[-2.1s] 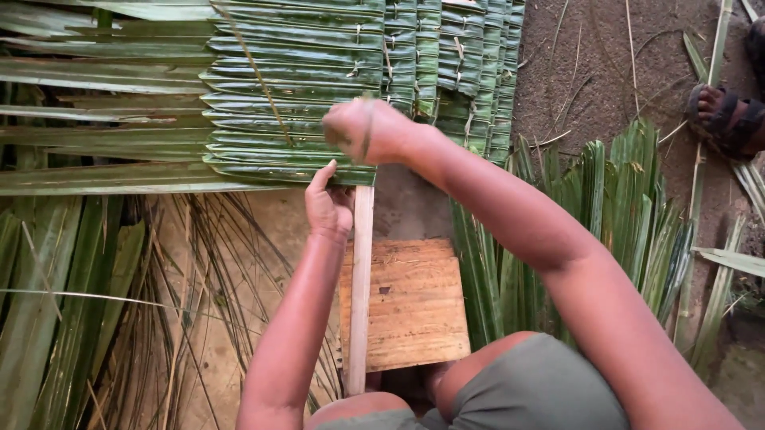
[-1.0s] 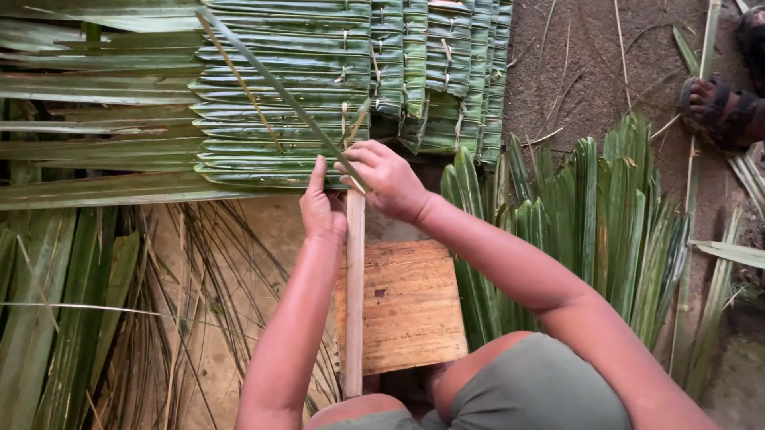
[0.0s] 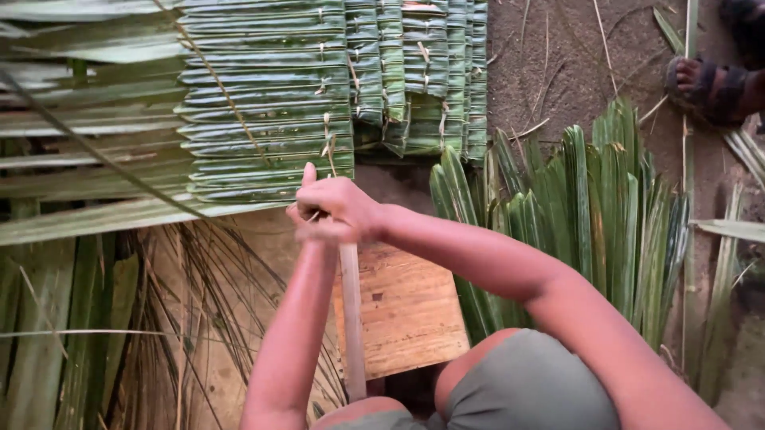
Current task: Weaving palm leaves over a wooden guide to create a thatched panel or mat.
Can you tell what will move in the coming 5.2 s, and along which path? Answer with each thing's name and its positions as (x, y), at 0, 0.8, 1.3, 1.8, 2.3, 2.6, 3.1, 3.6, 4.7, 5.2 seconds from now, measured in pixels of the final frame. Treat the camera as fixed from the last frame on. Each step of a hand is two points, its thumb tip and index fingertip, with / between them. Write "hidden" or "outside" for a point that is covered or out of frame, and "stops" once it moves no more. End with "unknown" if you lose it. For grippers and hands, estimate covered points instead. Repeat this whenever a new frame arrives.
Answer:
woven palm leaf panel on wooden slat: (269, 110) (300, 98) (294, 109) (423, 118) (563, 137) (557, 235) stops
long green stitching strip: (119, 167) (301, 131) (321, 128) (355, 122) stops
long green palm leaf: hidden hidden hidden hidden hidden (522, 266) (525, 275) (505, 207) (439, 190) (440, 188)
long green palm leaf: hidden hidden hidden hidden hidden (540, 270) (540, 281) (523, 236) (631, 174) (493, 176)
left hand: (301, 186)/(313, 209) (314, 173)/(324, 166) (326, 159)/(314, 171) (336, 216)/(350, 223) (369, 201)/(373, 194) (315, 249)/(321, 233) (344, 323)/(363, 266) (466, 236)/(448, 202) (459, 183)/(455, 169) (485, 204)/(475, 189)
right hand: (300, 229)/(309, 221) (298, 231)/(305, 220) (313, 249)/(330, 286) (362, 272)/(360, 191) (489, 293)/(489, 283) (529, 286)/(543, 270) (508, 289)/(522, 283) (514, 255)/(532, 243) (623, 215)/(642, 204) (498, 224)/(504, 214)

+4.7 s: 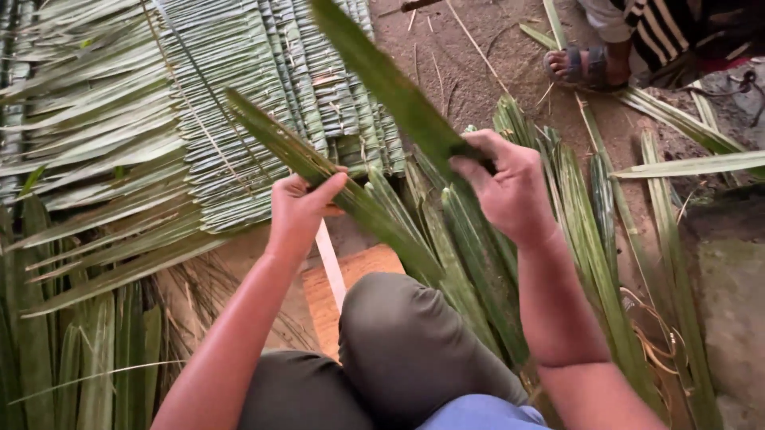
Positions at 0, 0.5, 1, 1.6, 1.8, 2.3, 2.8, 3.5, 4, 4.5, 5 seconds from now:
long green palm leaf: (341, 191) (332, 187) (331, 191) (331, 182) (329, 182) (200, 164) (344, 260) (342, 249) stops
long green palm leaf: (436, 137) (362, 168) (357, 170) (353, 164) (351, 161) (217, 141) (375, 242) (372, 230) (373, 228) (371, 225) (370, 220)
left hand: (343, 179)/(341, 172) (354, 186)/(348, 179) (352, 186)/(345, 183) (354, 183)/(344, 185) (353, 182)/(343, 182) (262, 185)/(229, 186) (289, 261)/(289, 282) (289, 257)/(285, 277) (296, 252)/(296, 267) (317, 234)/(304, 239) (318, 236)/(307, 242)
right hand: (445, 167)/(448, 154) (383, 202)/(385, 193) (377, 202)/(380, 194) (373, 201)/(377, 192) (370, 200)/(375, 193) (337, 207)/(335, 177) (356, 252)/(356, 245) (348, 238)/(342, 231) (349, 236)/(342, 229) (347, 235)/(348, 217) (351, 239)/(362, 218)

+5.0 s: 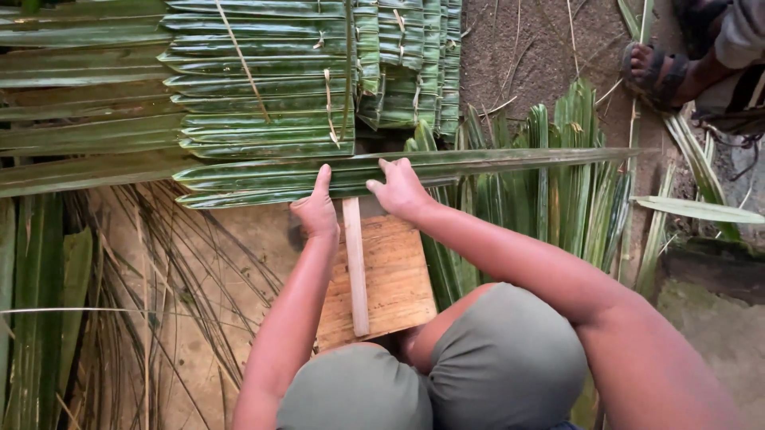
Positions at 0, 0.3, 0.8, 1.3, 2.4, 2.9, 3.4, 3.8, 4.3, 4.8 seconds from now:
woven palm leaf panel on wooden slat: (263, 81) (263, 81) (263, 81) (263, 81) (263, 81) (271, 50) (278, 74) (281, 88) (291, 82) (292, 76)
long green palm leaf: (353, 186) (349, 189) (335, 191) (326, 191) (271, 198) (271, 199) (272, 198) (275, 199) (272, 192) (270, 186)
long green palm leaf: (394, 168) (396, 172) (403, 175) (391, 174) (268, 178) (268, 177) (268, 181) (273, 181) (269, 175) (269, 170)
left hand: (329, 172)/(313, 176) (329, 172)/(311, 172) (331, 166)/(318, 171) (321, 179)/(335, 189) (331, 162)/(321, 173) (334, 164)/(318, 171) (337, 166)/(319, 173) (337, 164)/(318, 168) (335, 163)/(330, 170) (339, 153)/(328, 164)
right hand: (367, 186)/(381, 162) (346, 184)/(374, 177) (336, 177)/(347, 175) (334, 172)/(340, 168) (340, 169)/(346, 163) (344, 158)/(366, 142) (364, 154)/(368, 154) (377, 164)/(379, 172) (364, 164)/(357, 171) (366, 157)/(361, 168)

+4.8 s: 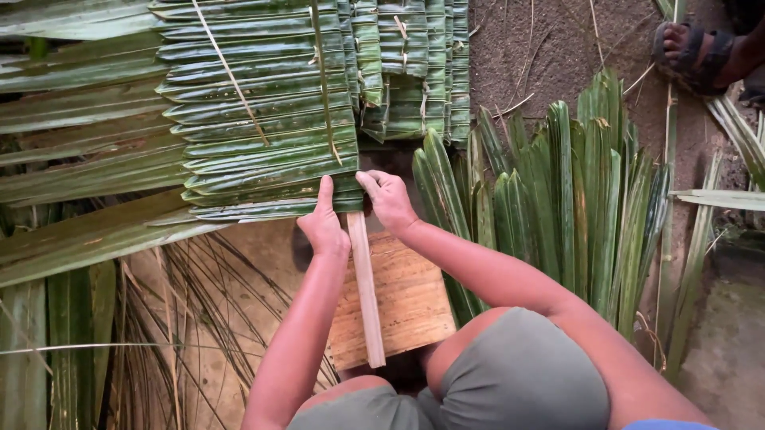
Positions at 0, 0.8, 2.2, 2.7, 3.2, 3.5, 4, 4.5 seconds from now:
woven palm leaf panel on wooden slat: (259, 113) (261, 116) (274, 74) (258, 90) (243, 107) (234, 118) (242, 131) (247, 136)
thin tan leaf rib: (229, 72) (229, 72) (229, 72) (229, 72) (209, 69) (191, 71) (344, 82) (388, 89)
long green palm leaf: (265, 208) (269, 212) (285, 202) (267, 198) (265, 208) (262, 209) stops
long green palm leaf: (263, 192) (266, 197) (283, 187) (265, 183) (262, 193) stops
left hand: (332, 171)/(323, 181) (335, 175)/(327, 186) (332, 169)/(327, 186) (332, 164)/(329, 183) (325, 167)/(314, 180) (325, 157)/(316, 176) (319, 163)/(310, 186) (319, 164)/(313, 179)
right hand: (361, 173)/(357, 184) (355, 207)/(360, 196) (343, 173)/(350, 169) (341, 184)/(348, 176) (277, 141)/(274, 124) (262, 141)/(265, 131) (341, 132)/(344, 129) (336, 161)/(338, 155)

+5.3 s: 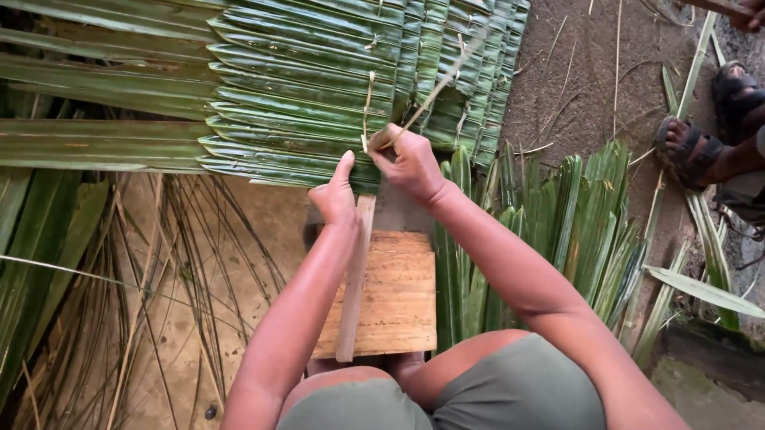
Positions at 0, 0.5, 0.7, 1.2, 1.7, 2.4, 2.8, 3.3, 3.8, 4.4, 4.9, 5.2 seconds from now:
woven palm leaf panel on wooden slat: (301, 98) (301, 98) (300, 95) (303, 96) (308, 92) (312, 88) (310, 86) (305, 88) (307, 85) stops
long green stitching strip: (380, 140) (573, 241) (504, 288) (322, 220) (410, 65) (278, 52) (374, 49) (257, 311) (284, 269) (274, 281) (293, 271) (317, 263)
thin tan leaf rib: (448, 78) (431, 116) (426, 102) (355, 71) (400, 57) stops
left hand: (351, 150)/(338, 161) (353, 152)/(340, 161) (352, 153)/(344, 165) (356, 153)/(344, 167) (354, 152)/(342, 163) (358, 146)/(341, 157) (357, 145)/(330, 164) (353, 149)/(336, 172) (363, 146)/(347, 167) stops
right hand: (367, 153)/(373, 148) (368, 155)/(373, 150) (363, 155)/(369, 149) (362, 155)/(371, 149) (362, 153)/(370, 154) (385, 169)/(379, 157) (359, 178)/(364, 173) (373, 163)/(377, 167) (365, 166)/(369, 168) (363, 169)/(369, 171) (361, 165)/(369, 167) (364, 174)/(367, 176)

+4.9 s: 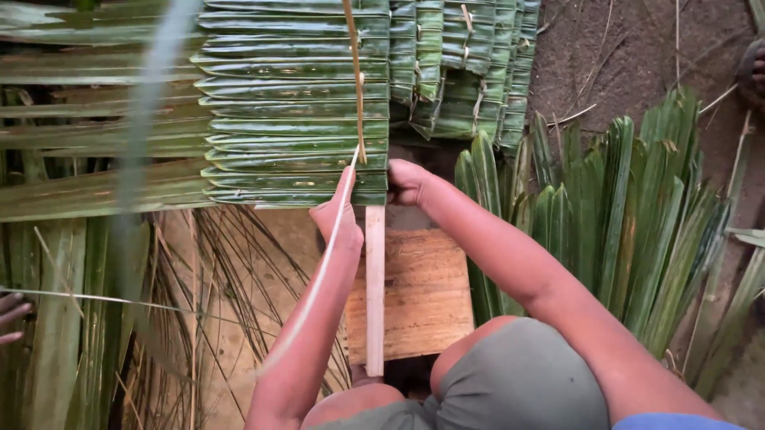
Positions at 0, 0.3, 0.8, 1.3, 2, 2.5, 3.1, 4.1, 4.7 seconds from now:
woven palm leaf panel on wooden slat: (295, 107) (295, 104) (309, 55) (314, 53) (307, 38) (318, 17) (309, 64) (304, 48) (308, 40)
long green stitching strip: (317, 281) (341, 270) (365, 159) (361, 193) (422, 327) (328, 270) (363, 152) (340, 197) (320, 228)
long green palm leaf: (283, 196) (285, 200) (286, 182) (295, 172) (302, 182) (289, 190) (285, 190) (274, 190) (273, 180)
long green palm leaf: (283, 182) (284, 185) (286, 164) (297, 155) (303, 168) (282, 172) (283, 175) (274, 175) (273, 166)
left hand: (359, 160)/(346, 176) (359, 154)/(350, 176) (361, 168)/(358, 177) (366, 159)/(363, 172) (358, 166)/(361, 184) (335, 182)/(355, 159) (341, 156)/(335, 180) (342, 160)/(336, 175) (338, 180)/(342, 188)
right hand: (367, 171)/(375, 171) (372, 178)/(376, 179) (368, 190)/(367, 178) (370, 205)/(367, 205) outside (223, 233)/(172, 239) (309, 155)/(312, 145) (322, 162)/(312, 148) (327, 152)/(316, 147)

